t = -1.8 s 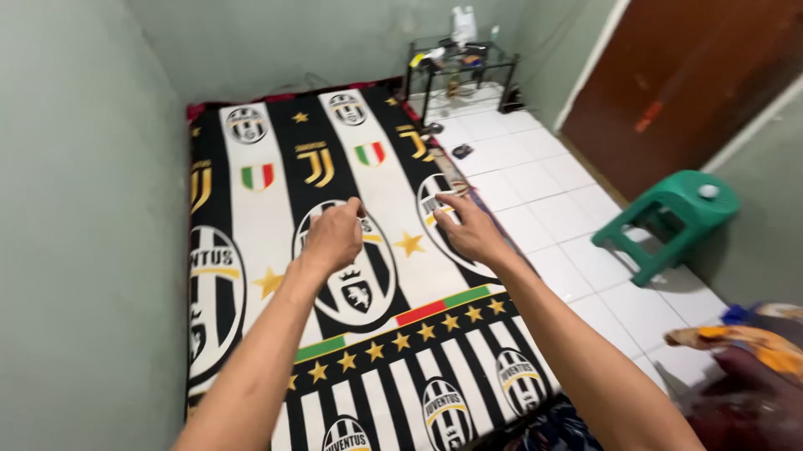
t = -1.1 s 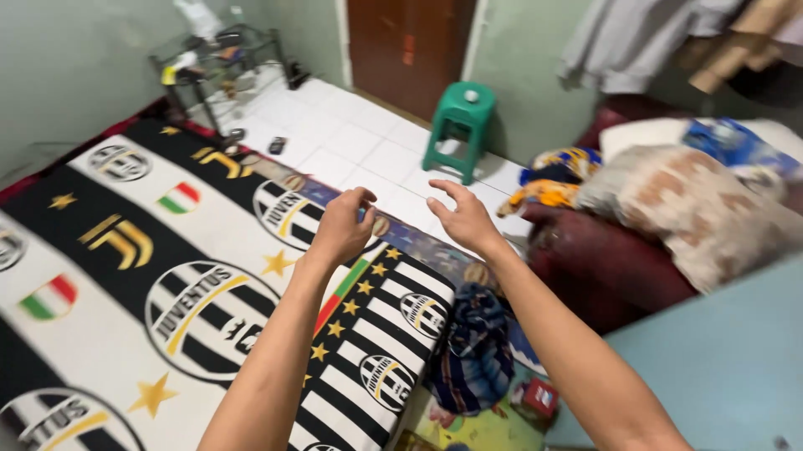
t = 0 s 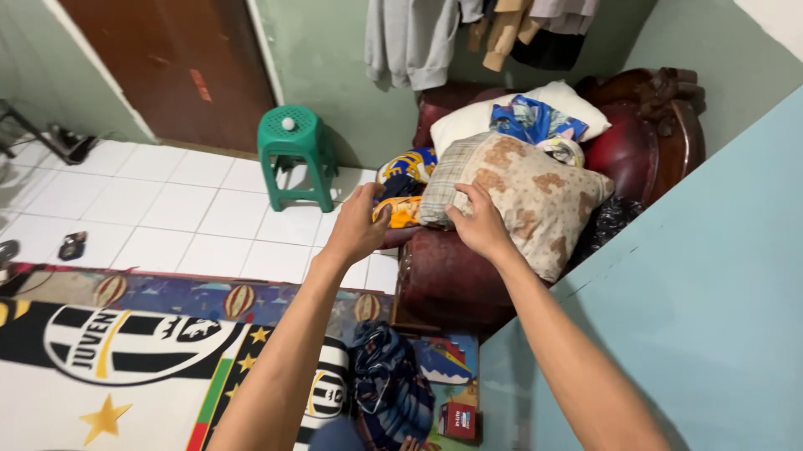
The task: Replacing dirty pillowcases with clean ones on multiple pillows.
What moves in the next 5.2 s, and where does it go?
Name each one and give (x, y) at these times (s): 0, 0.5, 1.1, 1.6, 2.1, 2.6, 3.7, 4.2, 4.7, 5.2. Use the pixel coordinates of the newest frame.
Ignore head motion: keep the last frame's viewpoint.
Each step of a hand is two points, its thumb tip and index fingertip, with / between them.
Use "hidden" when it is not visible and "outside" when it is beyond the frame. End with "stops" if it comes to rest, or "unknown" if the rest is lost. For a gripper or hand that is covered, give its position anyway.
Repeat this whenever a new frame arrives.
beige plaid and bear-print pillow: (521, 194) (521, 194) (521, 194) (521, 194) (521, 194) (521, 194) (511, 188) (468, 150) (438, 180) (447, 189)
blue American flag print pillowcase: (533, 120) (533, 120) (533, 120) (533, 120) (533, 120) (533, 120) (536, 143) (546, 79) (533, 113) (522, 176)
left hand: (388, 207)/(381, 189) (422, 153)/(419, 139) (411, 51)/(413, 43) (392, 46)/(396, 40) (426, 41)/(433, 35) (507, 90)/(519, 87) (545, 132)/(555, 133) (619, 39)/(607, 50) (592, 100)/(623, 80) (479, 183)/(494, 185)
right hand: (448, 207)/(457, 187) (473, 165)/(483, 150) (445, 72)/(460, 62) (435, 61)/(450, 53) (458, 69)/(473, 63) (512, 111)/(530, 114) (485, 182)/(506, 182) (470, 175)/(480, 169) (449, 211)/(450, 210) (454, 224)/(457, 223)

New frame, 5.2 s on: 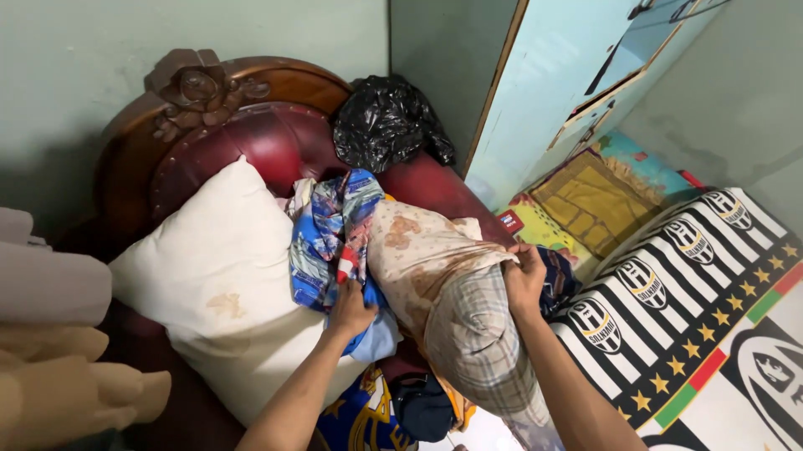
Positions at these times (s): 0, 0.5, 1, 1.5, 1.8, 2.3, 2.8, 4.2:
beige plaid and bear-print pillow: (458, 301) (472, 292) (474, 281) (437, 277) (426, 271) (412, 270) (416, 279) (416, 279)
blue American flag print pillowcase: (339, 251) (336, 224) (375, 138) (362, 134) (350, 137) (422, 179) (435, 168) (598, 122)
left hand: (370, 299)/(357, 283) (318, 164)/(308, 156) (331, 25)/(361, 35) (339, 110)/(330, 75) (353, 81)/(360, 54) (434, 237)/(448, 199) (436, 138)/(457, 110) (475, 47)/(472, 46)
right hand: (506, 256)/(509, 251) (505, 243)/(505, 220) (519, 196)/(521, 185) (516, 207)/(498, 185) (509, 195)/(486, 178) (491, 232)/(476, 213) (424, 161)/(441, 120) outside

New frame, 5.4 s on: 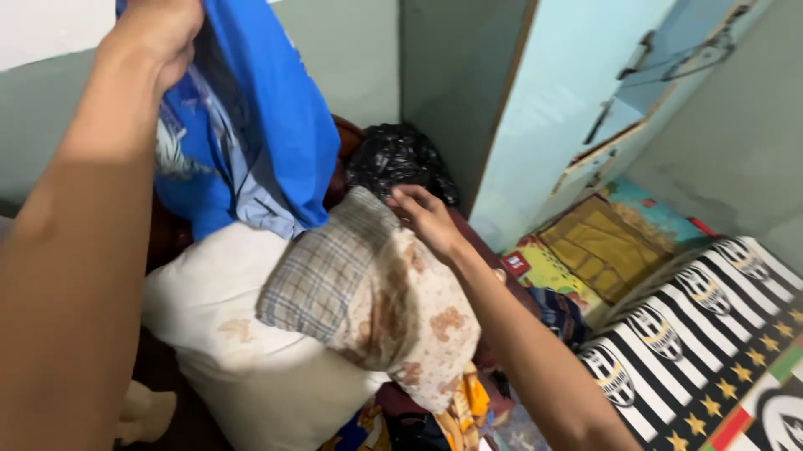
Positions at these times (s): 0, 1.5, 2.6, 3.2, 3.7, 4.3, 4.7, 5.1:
beige plaid and bear-print pillow: (374, 294) (477, 354) (495, 430) (469, 383) (427, 352) (462, 321) (457, 323) (454, 323)
blue American flag print pillowcase: hidden (407, 247) (426, 261) (424, 264) (438, 250) (451, 227) (451, 220) (448, 219)
right hand: (398, 196)/(387, 192) (555, 366)/(562, 350) (560, 413)/(576, 399) (519, 336)/(526, 337) (453, 274)/(453, 267) (510, 248)/(511, 247) (403, 276)/(405, 251) (418, 266)/(418, 248)

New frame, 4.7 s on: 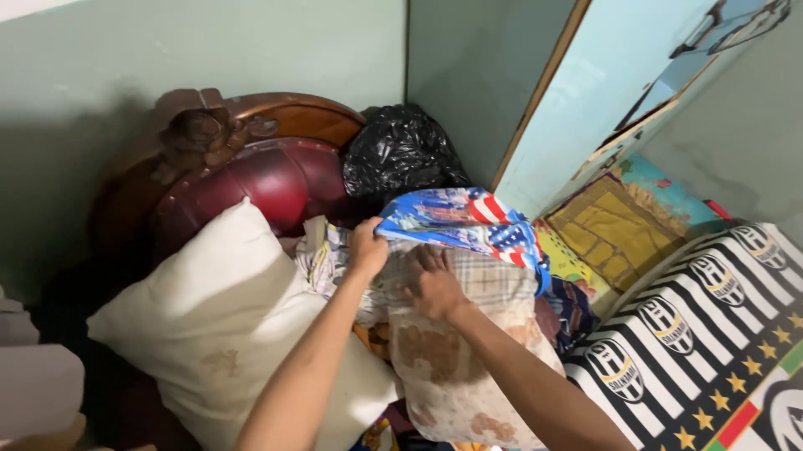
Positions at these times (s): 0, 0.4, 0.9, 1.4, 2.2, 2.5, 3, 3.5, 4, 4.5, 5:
beige plaid and bear-print pillow: (467, 338) (462, 338) (477, 356) (484, 360) (448, 367) (441, 374) (441, 370) (442, 371) (468, 362) (481, 363) (486, 362)
blue American flag print pillowcase: (462, 225) (459, 228) (444, 252) (450, 254) (439, 267) (435, 266) (442, 271) (444, 276) (480, 268) (480, 272) (479, 264)
left hand: (381, 229)/(386, 220) (385, 229)/(382, 216) (428, 306)/(427, 300) (444, 311)/(443, 280) (511, 314)/(516, 300) (510, 300)/(509, 294) (517, 351)/(529, 337) (511, 370)/(513, 363) (402, 262)/(403, 252) (402, 276)/(409, 261) (409, 288)/(418, 267)
right hand: (408, 289)/(410, 260) (424, 277)/(424, 256) (452, 275)/(453, 263) (513, 311)/(527, 302) (478, 322)/(483, 305) (451, 327)/(456, 303) (444, 314)/(447, 299) (497, 338)/(488, 337) (484, 308)/(484, 309) (407, 344)/(445, 296) (484, 303)/(483, 287)

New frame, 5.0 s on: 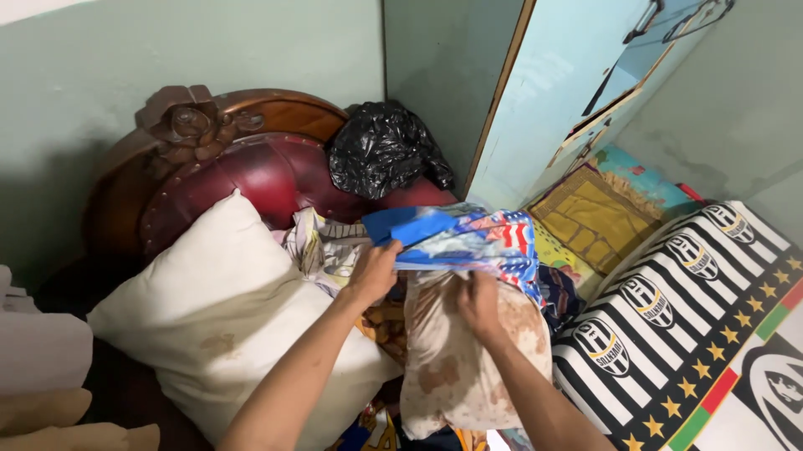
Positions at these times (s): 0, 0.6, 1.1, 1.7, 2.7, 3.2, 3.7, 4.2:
beige plaid and bear-print pillow: (470, 338) (461, 344) (460, 355) (468, 364) (456, 362) (431, 340) (432, 331) (435, 309)
blue American flag print pillowcase: (458, 244) (462, 241) (457, 257) (456, 268) (452, 272) (459, 247) (466, 245) (482, 234)
left hand: (393, 272)/(400, 251) (458, 270)/(451, 267) (500, 292)/(488, 284) (514, 334)/(513, 330) (518, 298)/(509, 298) (522, 306)/(522, 301) (492, 327)/(492, 283) (457, 262)/(470, 239)
right hand: (466, 282)/(464, 267) (464, 288)/(463, 277) (500, 326)/(504, 344) (466, 291)/(465, 281) (515, 381)/(515, 369) (492, 293)/(479, 288) (478, 277)/(471, 275) (494, 289)/(497, 271)

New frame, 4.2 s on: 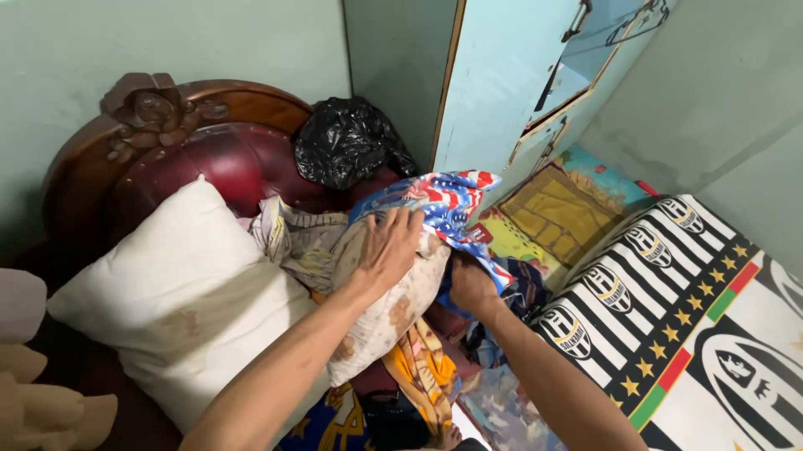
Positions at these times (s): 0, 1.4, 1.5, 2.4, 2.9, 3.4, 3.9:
beige plaid and bear-print pillow: (386, 282) (441, 209) (448, 214) (452, 246) (453, 242) (441, 244) (429, 255)
blue American flag print pillowcase: (439, 219) (447, 271) (437, 276) (429, 270) (430, 279) (430, 278) (425, 287)
left hand: (407, 237)/(418, 215) (430, 218)/(395, 195) (442, 217)/(409, 190) (447, 245)/(442, 246) (451, 259)/(439, 253) (413, 263)/(422, 247) (447, 288)/(427, 273)
right hand: (452, 271)/(454, 254) (420, 278)/(426, 274) (425, 272)/(426, 263) (453, 268)/(438, 279) (461, 279)/(459, 286) (461, 280)/(458, 282) (462, 281)/(470, 285)

